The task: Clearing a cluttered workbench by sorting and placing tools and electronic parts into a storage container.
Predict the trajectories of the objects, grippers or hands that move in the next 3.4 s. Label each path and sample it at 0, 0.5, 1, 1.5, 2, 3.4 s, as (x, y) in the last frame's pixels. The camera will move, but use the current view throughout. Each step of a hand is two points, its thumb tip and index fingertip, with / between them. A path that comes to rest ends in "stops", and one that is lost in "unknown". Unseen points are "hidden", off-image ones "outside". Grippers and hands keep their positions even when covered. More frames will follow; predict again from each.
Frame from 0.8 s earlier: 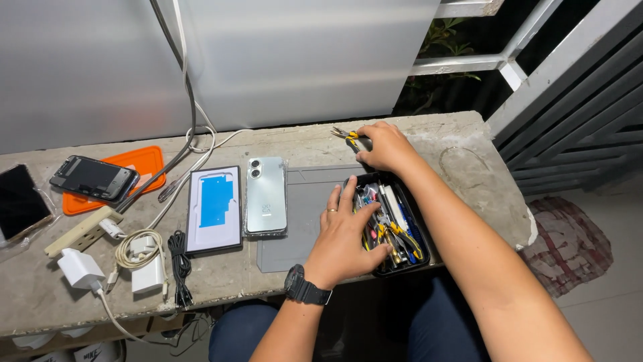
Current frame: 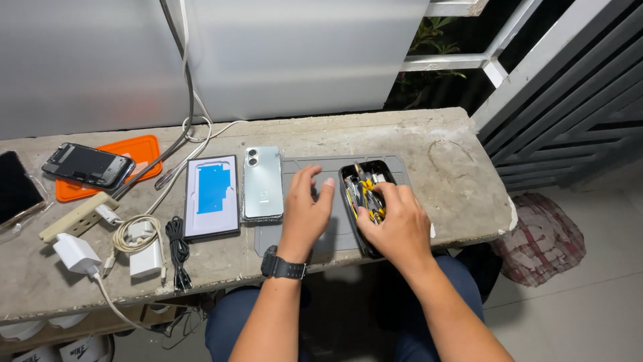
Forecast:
left hand: (332, 181)/(322, 168) (360, 194)/(354, 178) (367, 196)/(364, 181) (365, 213)/(363, 187) (366, 211)/(363, 187) (352, 206)/(344, 184)
right hand: (362, 212)/(376, 189) (365, 216)/(369, 190) (375, 206)/(368, 185) (388, 222)/(381, 207) (388, 220)/(380, 206) (389, 210)/(391, 200)

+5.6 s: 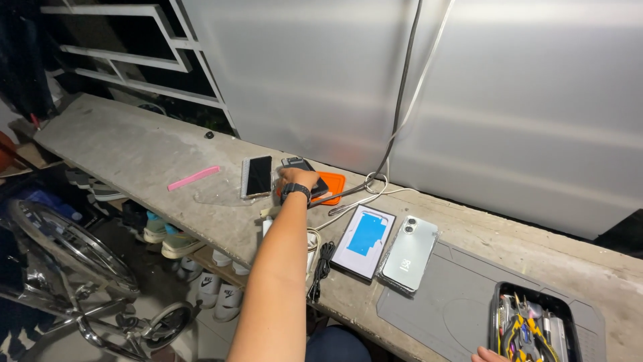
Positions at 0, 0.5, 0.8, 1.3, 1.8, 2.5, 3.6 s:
stack of phone screen assemblies: (304, 175) (308, 177) (295, 162) (399, 259) (444, 294) (442, 300) (452, 310)
left hand: (315, 177)/(284, 175) (301, 179)/(301, 178) (292, 172)/(287, 173) (387, 268)/(391, 255) (446, 306)/(435, 279) (448, 316)/(441, 283) (273, 191)/(274, 194)

